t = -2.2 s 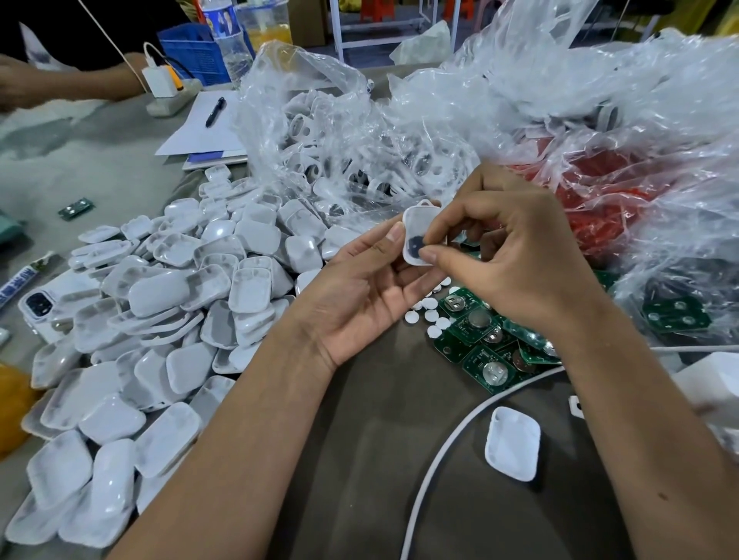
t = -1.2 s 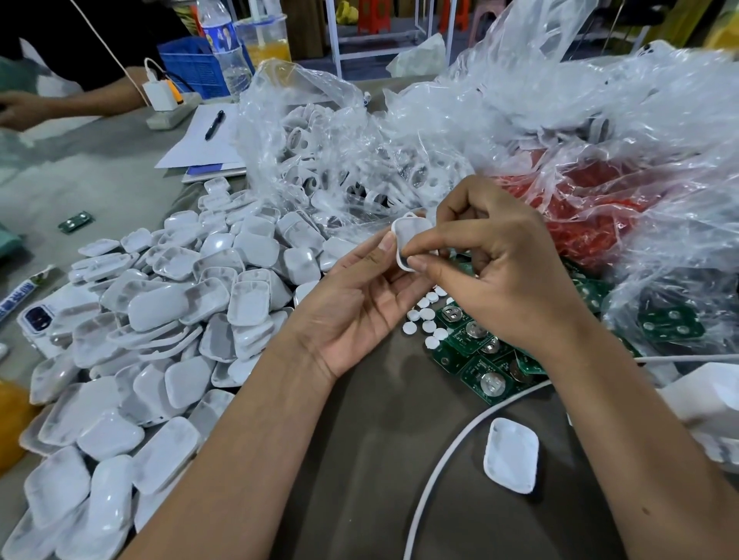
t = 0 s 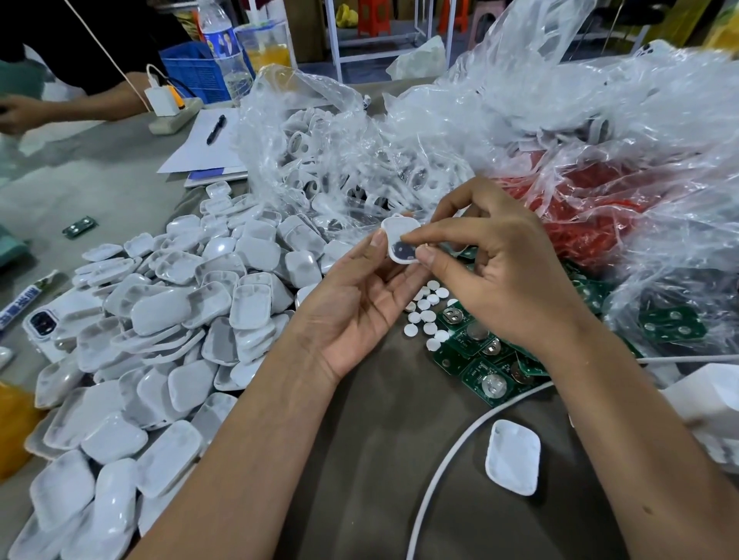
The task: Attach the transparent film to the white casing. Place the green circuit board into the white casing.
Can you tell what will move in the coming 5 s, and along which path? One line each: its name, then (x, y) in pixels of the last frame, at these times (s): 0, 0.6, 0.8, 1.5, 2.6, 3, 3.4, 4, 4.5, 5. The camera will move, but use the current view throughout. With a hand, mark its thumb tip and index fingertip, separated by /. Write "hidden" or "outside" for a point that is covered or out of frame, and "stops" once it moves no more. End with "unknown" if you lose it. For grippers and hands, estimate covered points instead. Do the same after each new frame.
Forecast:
white plastic casing: (402, 238) (397, 234) (390, 224) (394, 228) (386, 225) (411, 250) (428, 283) (417, 292) stops
transparent round film: (403, 248) (398, 243) (392, 233) (397, 239) (392, 230) hidden hidden hidden (422, 289) (422, 289)
green circuit board: hidden hidden hidden hidden hidden (492, 256) (480, 239) (445, 250) (424, 243) (426, 251)
left hand: (392, 239)/(412, 233) (383, 233)/(407, 227) (376, 221)/(398, 214) (384, 228)/(402, 222) (376, 225)/(396, 213) (411, 265)/(409, 236) (432, 304)/(423, 267) (441, 280)/(424, 255) (406, 252)/(403, 252) (406, 258)/(402, 265)
right hand: (421, 252)/(409, 236) (424, 245)/(413, 242) (453, 215)/(442, 217) (421, 241)/(412, 240) (431, 330)/(445, 307) (459, 264)/(478, 253) (471, 234)/(478, 220) (446, 240)/(458, 231) (425, 245)/(440, 239) (422, 251)/(427, 246)

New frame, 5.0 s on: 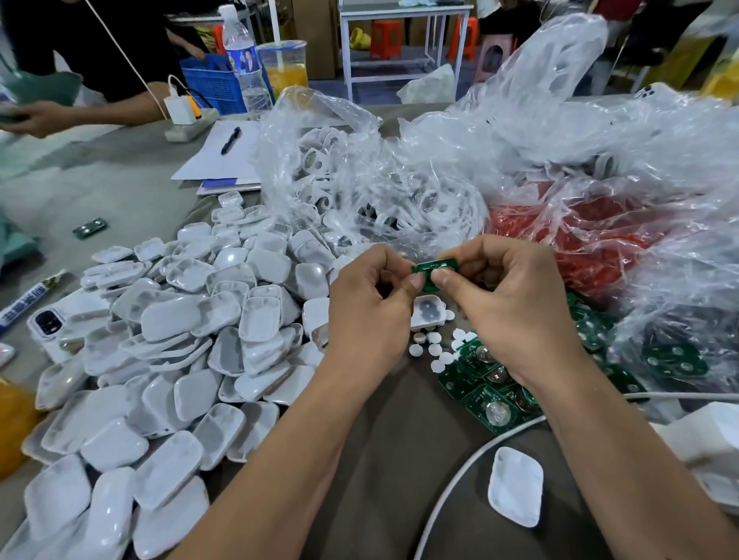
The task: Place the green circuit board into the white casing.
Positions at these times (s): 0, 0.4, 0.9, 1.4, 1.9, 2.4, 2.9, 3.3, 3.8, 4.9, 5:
white plastic casing: (426, 312) (426, 312) (426, 312) (426, 312) (426, 312) (423, 313) (427, 305) (431, 300) (428, 296) (435, 280) (436, 278)
green circuit board: (435, 272) (438, 266) (434, 270) (486, 239) (455, 259) (447, 274) (434, 288) (436, 284) (433, 287) (435, 282) (437, 278)
left hand: (415, 279)/(411, 286) (415, 266)/(416, 273) (410, 266)/(410, 274) (420, 277)/(415, 283) (417, 276)/(418, 282) (440, 333)/(414, 296) (433, 314)/(423, 289) (443, 308)/(430, 286) (450, 302)/(428, 279) (449, 302)/(433, 267) (443, 298)/(431, 262)
right hand: (432, 272)/(437, 268) (434, 265)/(442, 262) (429, 268)/(439, 263) (491, 237)/(490, 236) (451, 269)/(447, 233) (452, 278)/(448, 257) (440, 280)/(445, 276) (446, 272)/(451, 269) (442, 274)/(448, 270) (434, 272)/(441, 269) (434, 270)/(444, 265)

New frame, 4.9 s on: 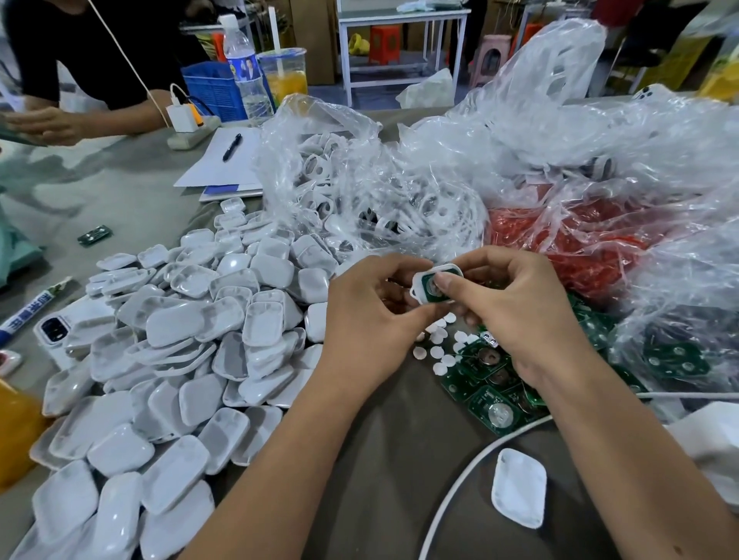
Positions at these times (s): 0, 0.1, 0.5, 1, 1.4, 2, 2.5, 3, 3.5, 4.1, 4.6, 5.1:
white plastic casing: (436, 284) (437, 281) (435, 274) (432, 276) (430, 278) (429, 278) (428, 256) (407, 255) (417, 272) stops
green circuit board: (436, 285) (438, 281) (437, 274) (434, 275) (432, 278) (430, 279) (430, 255) (407, 254) (418, 271) stops
left hand: (451, 305)/(434, 271) (445, 301)/(433, 266) (431, 286)/(428, 267) (427, 282)/(420, 271) (431, 282)/(429, 265) (427, 281)/(427, 264) (421, 253)/(440, 251) (390, 240)/(435, 244) (409, 253)/(436, 268) (414, 254)/(438, 264) (414, 253)/(443, 265) (413, 253)/(445, 267)
right hand: (435, 276)/(442, 272) (435, 273)/(445, 269) (437, 274)/(442, 266) (444, 272)/(446, 264) (442, 276)/(446, 273) (442, 279)/(443, 261) (451, 251)/(457, 260) (445, 222)/(447, 224) (419, 266)/(424, 248) (420, 269)/(425, 249) (424, 264)/(431, 250) (426, 266)/(431, 253)

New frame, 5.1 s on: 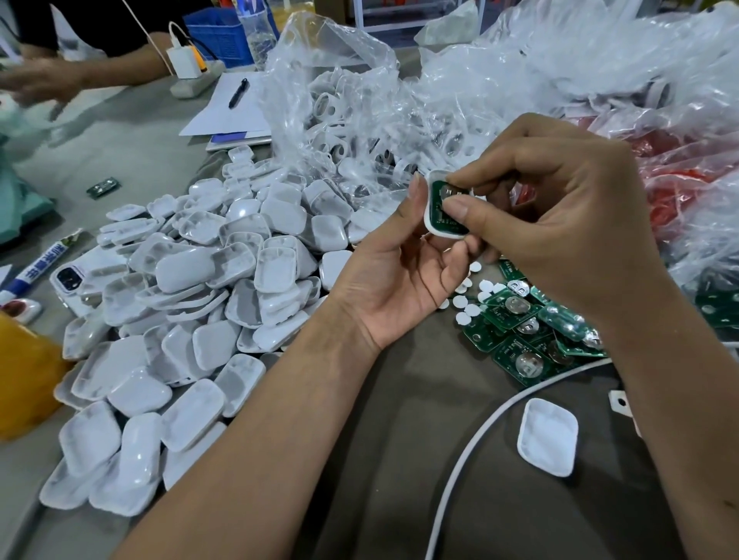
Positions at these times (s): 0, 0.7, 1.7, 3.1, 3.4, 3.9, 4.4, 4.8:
left hand: (439, 182)/(474, 202) (448, 188)/(474, 203) (438, 190)/(494, 188) (435, 190)/(474, 202) (437, 188)/(483, 199) (427, 184)/(478, 192) (435, 184)/(477, 197) (445, 184)/(485, 204)
right hand: (453, 200)/(459, 185) (449, 206)/(467, 188) (448, 206)/(513, 152) (453, 212)/(461, 195) (456, 207)/(458, 191) (517, 140)/(490, 163) (467, 178)/(465, 171) (453, 202)/(461, 186)

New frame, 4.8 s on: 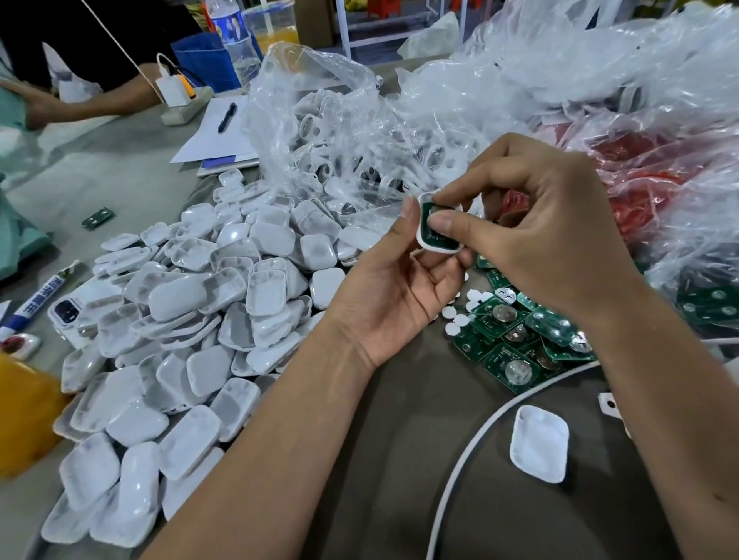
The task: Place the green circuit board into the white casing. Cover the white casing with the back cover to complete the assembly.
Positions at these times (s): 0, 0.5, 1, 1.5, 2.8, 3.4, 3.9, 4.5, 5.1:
white plastic casing: (439, 225) (437, 226) (430, 217) (426, 215) (396, 193) (437, 222) (405, 216) (398, 209) (393, 211)
green circuit board: (439, 225) (439, 226) (430, 217) (425, 217) (396, 193) (440, 221) (407, 213) (401, 207) (397, 210)
white back cover: (539, 443) (539, 443) (539, 443) (539, 443) (539, 443) (540, 449) (510, 246) (471, 238) (494, 236)
left hand: (423, 202)/(463, 219) (419, 206)/(460, 223) (409, 202)/(454, 214) (404, 201)/(442, 211) (398, 195)/(409, 176) (446, 233)/(438, 200) (396, 217)/(407, 201) (390, 206)/(398, 191) (385, 207)/(393, 194)
right hand: (431, 219)/(438, 203) (431, 222)/(441, 209) (450, 186)/(454, 195) (449, 184)/(431, 202) (433, 245)/(436, 255) (523, 478)/(558, 414) (480, 239)/(510, 236) (468, 218)/(454, 217) (465, 223)/(459, 216)

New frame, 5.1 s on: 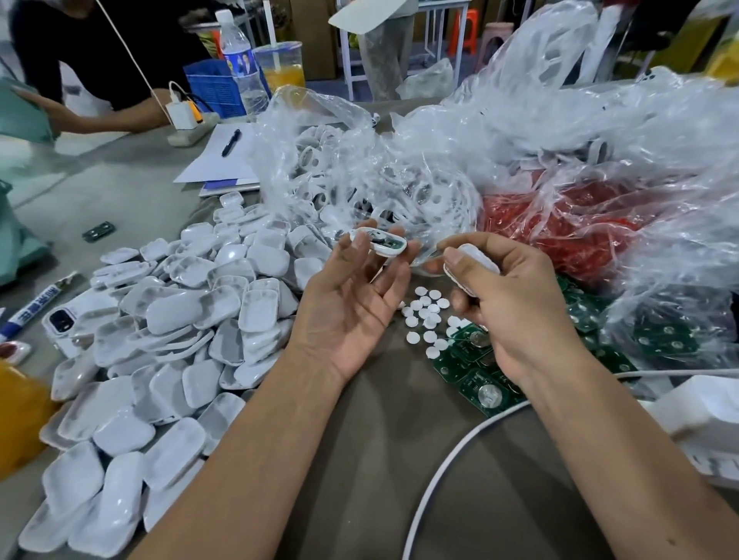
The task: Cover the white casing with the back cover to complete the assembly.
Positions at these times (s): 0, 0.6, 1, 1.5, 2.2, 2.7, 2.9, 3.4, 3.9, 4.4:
white plastic casing: (381, 241) (380, 242) (384, 242) (398, 247) (416, 264) (424, 271) (423, 270) (427, 272) (434, 274) (434, 279)
green circuit board: (385, 240) (384, 241) (387, 239) (400, 247) (411, 262) hidden hidden hidden hidden hidden
white back cover: (471, 268) (476, 258) (469, 270) (450, 248) (438, 255) (439, 258) (438, 259) (433, 266) (439, 267) (437, 275)
left hand: (373, 237)/(382, 225) (371, 237)/(382, 227) (379, 242)/(383, 228) (406, 271)/(391, 232) (439, 289)/(413, 251) (449, 293)/(420, 262) (449, 294)/(416, 261) (448, 296)/(414, 264) (443, 289)/(417, 259) (414, 268)/(420, 280)
right hand: (446, 255)/(440, 249) (456, 277)/(464, 223) (482, 253)/(459, 234) (452, 242)/(443, 222) (443, 250)/(452, 233) (436, 248)/(454, 235) (436, 248)/(454, 235) (431, 254)/(448, 246) (437, 262)/(450, 246) (428, 268)/(439, 253)

